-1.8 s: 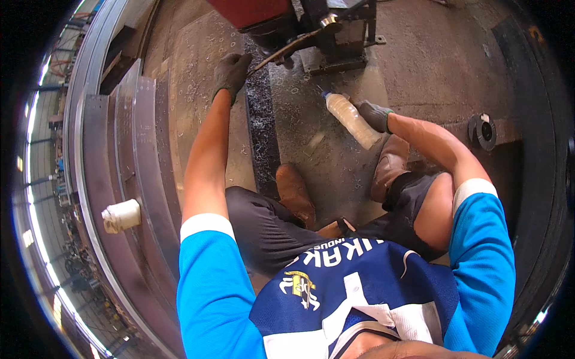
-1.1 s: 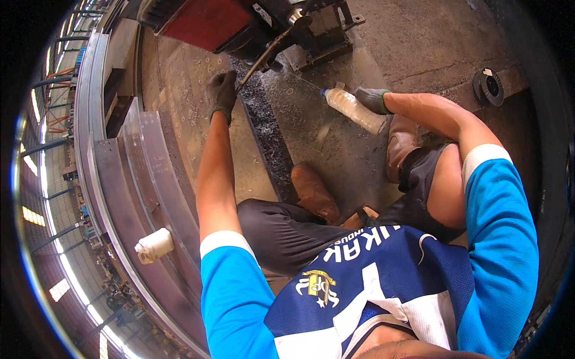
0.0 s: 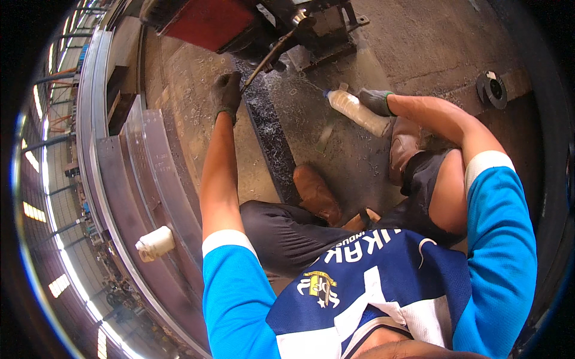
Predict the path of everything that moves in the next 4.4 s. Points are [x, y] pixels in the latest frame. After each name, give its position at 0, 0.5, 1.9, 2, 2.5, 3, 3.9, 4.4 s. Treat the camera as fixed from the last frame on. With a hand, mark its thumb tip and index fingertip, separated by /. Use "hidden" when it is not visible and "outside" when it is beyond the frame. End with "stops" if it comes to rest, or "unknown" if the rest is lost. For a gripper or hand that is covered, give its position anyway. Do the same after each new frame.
left hand: [237, 73]/[236, 79] [238, 74]/[237, 79] [242, 75]/[239, 80] [242, 74]/[240, 78] [245, 73]/[243, 78] stops

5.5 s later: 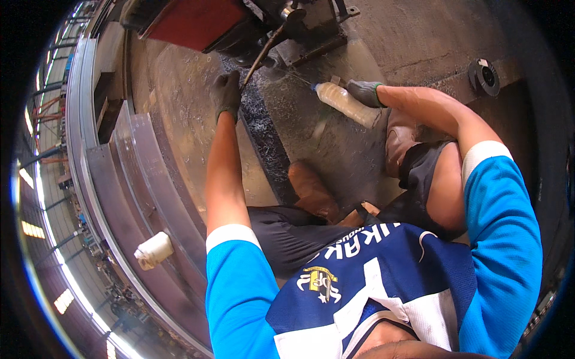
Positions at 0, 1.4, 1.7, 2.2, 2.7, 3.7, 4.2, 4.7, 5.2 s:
plastic squirt bottle with blue cap: [347, 104] [349, 105] [342, 101] [352, 106] [352, 105] [351, 105] [345, 92] [351, 101] [346, 103]

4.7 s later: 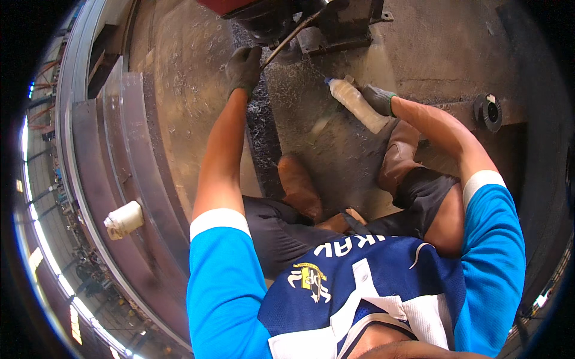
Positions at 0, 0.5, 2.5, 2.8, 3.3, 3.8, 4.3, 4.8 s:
metal drill feed lever: [289, 38] [287, 36] [287, 40] [283, 41] [275, 42] stops
flat metal strip: [330, 109] [330, 109] [330, 109] [330, 109] [330, 109] [325, 109] [270, 87] [275, 99]
left hand: [258, 48]/[254, 54] [256, 51]/[252, 55] [258, 54]/[256, 58] [257, 51]/[256, 57] [261, 93]/[246, 99] [323, 126]/[307, 125] [279, 106]/[271, 103] [260, 116]/[257, 114]
right hand: [356, 98]/[354, 95] [350, 99]/[351, 99] [353, 98]/[353, 99] [352, 87]/[349, 91] stops

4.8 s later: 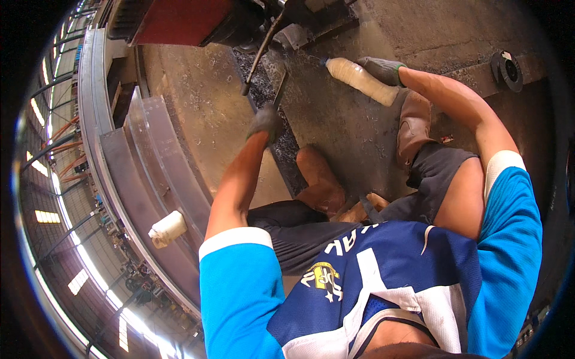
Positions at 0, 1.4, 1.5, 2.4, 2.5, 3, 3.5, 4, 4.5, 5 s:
metal drill feed lever: [264, 46] [264, 46] [264, 46] [281, 42] [282, 40] [285, 40] [287, 38] stops
flat metal strip: [278, 99] [342, 116] stops
left hand: [271, 117]/[269, 115] [280, 103]/[249, 102] [256, 91]/[226, 86] [267, 85]/[263, 79] [268, 85]/[264, 79] [268, 84]/[266, 77] [271, 83]/[267, 76] stops
right hand: [353, 73]/[354, 73] [351, 76]/[344, 67] [353, 74]/[350, 71] [343, 69]/[343, 73] [349, 68]/[350, 75] [349, 77]/[345, 78] [355, 67]/[353, 75] [348, 70]/[342, 76] [354, 72]/[353, 76] [350, 67]/[344, 77]

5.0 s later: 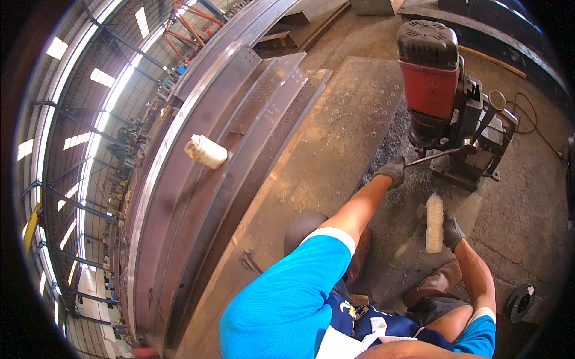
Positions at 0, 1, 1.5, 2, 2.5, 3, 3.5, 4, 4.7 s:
right hand: [442, 211]/[432, 213] [436, 213]/[428, 212] [429, 222]/[430, 224] [429, 221]/[429, 222] [437, 209]/[429, 209] [438, 217]/[433, 218] [435, 211]/[428, 212] [435, 222]/[434, 216] [431, 223]/[430, 220]

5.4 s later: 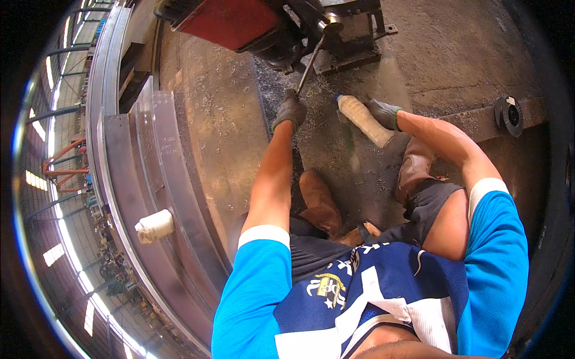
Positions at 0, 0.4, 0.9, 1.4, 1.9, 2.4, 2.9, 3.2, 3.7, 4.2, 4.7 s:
metal drill feed lever: [311, 63] [318, 59] [323, 62] [324, 60] [317, 62] [321, 61] stops
left hand: [299, 102]/[293, 96] [303, 101]/[295, 90] [307, 99]/[299, 91] [309, 101]/[302, 92] [309, 101]/[300, 92] [312, 103]/[304, 97] [312, 98]/[304, 93] stops
right hand: [361, 115]/[362, 116] [360, 106]/[354, 107] [362, 110]/[358, 110] [358, 110]/[354, 110] [365, 114]/[367, 114] [367, 113]/[366, 114] [365, 115]/[362, 111] [365, 113]/[364, 110] [367, 116]/[364, 113] stops

